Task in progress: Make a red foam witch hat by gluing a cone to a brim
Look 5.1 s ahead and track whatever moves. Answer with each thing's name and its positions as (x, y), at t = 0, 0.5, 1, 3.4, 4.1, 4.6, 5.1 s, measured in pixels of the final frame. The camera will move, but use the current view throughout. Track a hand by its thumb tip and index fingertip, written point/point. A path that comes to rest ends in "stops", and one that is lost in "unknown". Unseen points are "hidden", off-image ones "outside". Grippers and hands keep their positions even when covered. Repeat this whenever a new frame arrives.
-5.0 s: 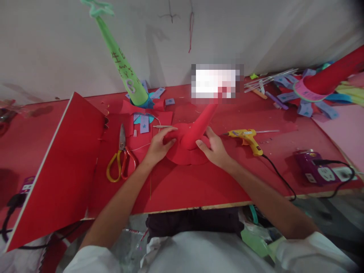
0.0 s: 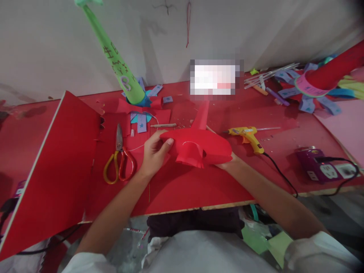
red foam cone: hidden hidden (189, 153) (237, 147) (204, 124) (238, 141) (141, 128)
red foam brim ring: (195, 145) (195, 142) (194, 145) (161, 119) (180, 138) (183, 146) (189, 152)
left hand: (172, 139)/(173, 137) (177, 144)/(173, 137) (177, 141)/(173, 134) (144, 121)/(144, 124) (166, 128)/(163, 131) (172, 132)/(167, 136) (175, 146)/(174, 139)

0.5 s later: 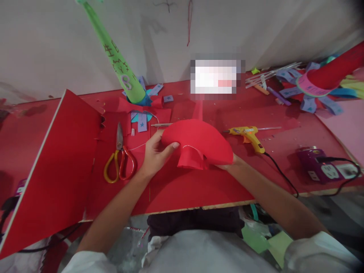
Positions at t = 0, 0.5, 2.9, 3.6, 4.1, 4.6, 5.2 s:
red foam cone: hidden (190, 152) (238, 147) (205, 123) (239, 141) (142, 127) (142, 127)
red foam brim ring: (196, 142) (195, 145) (162, 118) (181, 137) (183, 145) (190, 151) (190, 151)
left hand: (178, 143)/(174, 136) (177, 141)/(174, 133) (145, 121)/(145, 123) (167, 127)/(163, 131) (172, 132)/(167, 135) (175, 146)/(175, 138) (180, 142)/(186, 135)

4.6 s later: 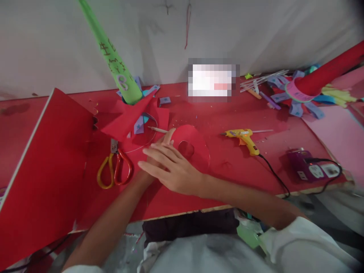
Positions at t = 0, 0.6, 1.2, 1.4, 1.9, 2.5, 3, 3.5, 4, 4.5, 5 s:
yellow hot glue gun: (243, 136) (242, 135) (258, 135) (258, 130) (217, 128) (202, 131) (203, 131) (206, 131) (211, 132) (214, 135) (218, 138)
left hand: (173, 149)/(172, 141) (178, 145)/(183, 137) (176, 144)/(182, 140) (177, 148)/(183, 144) (178, 147)/(182, 139) stops
right hand: (160, 168)/(140, 165) (236, 140)/(249, 139) (244, 141)/(259, 146) (242, 137)/(256, 142) (211, 138)/(221, 133) (203, 138)/(207, 134) (207, 138)/(208, 136) (212, 138)/(213, 138) (216, 139)/(216, 138) (220, 142)/(221, 141) (223, 145)/(225, 145)

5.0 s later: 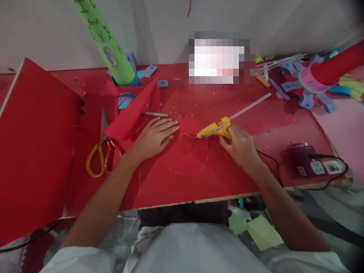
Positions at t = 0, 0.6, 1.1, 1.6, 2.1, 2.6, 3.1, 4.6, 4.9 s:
yellow hot glue gun: (218, 129) (221, 133) (220, 138) (215, 143) (210, 144) (206, 145) (202, 142) (197, 132) (199, 130)
right hand: (223, 136)/(224, 137) (225, 141)/(226, 141) (226, 145)/(226, 147) (222, 149)/(222, 151) (218, 150)/(216, 149) (214, 149)/(210, 148) (210, 147)/(206, 145) (204, 138)/(204, 138) (196, 140)/(205, 135)

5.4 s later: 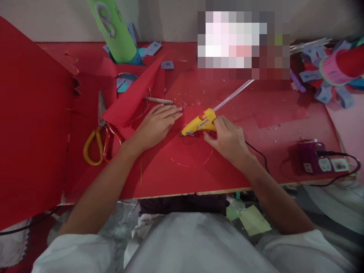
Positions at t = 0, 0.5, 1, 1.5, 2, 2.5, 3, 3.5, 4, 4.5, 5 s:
yellow hot glue gun: (202, 122) (203, 120) (205, 117) (209, 115) (213, 113) (210, 115) (213, 113) (214, 113) (214, 114) (220, 111) (214, 114)
right hand: (206, 131)/(209, 128) (209, 129)/(209, 126) (211, 127)/(210, 126) (214, 124)/(214, 122) (217, 123)/(218, 120) (213, 125)/(215, 122) (217, 124)/(216, 120) (219, 124)/(218, 121) (220, 124)/(219, 121) (215, 122)/(222, 119) (217, 125)/(218, 121)

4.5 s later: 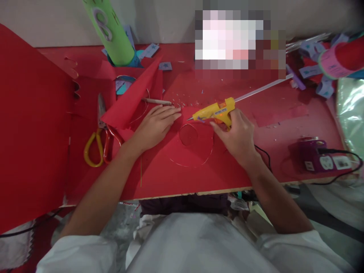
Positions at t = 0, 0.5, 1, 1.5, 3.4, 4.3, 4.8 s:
red foam cone: (129, 100) (129, 100) (129, 100) (129, 100) hidden (268, 126) (316, 92)
yellow hot glue gun: (218, 111) (212, 114) (210, 115) (208, 116) (231, 111) hidden hidden
right hand: (214, 122)/(221, 118) (217, 125)/(217, 121) (216, 125)/(215, 123) (215, 126)/(213, 125) (222, 112)/(212, 106) (222, 112)/(233, 86) (267, 95)/(232, 94)

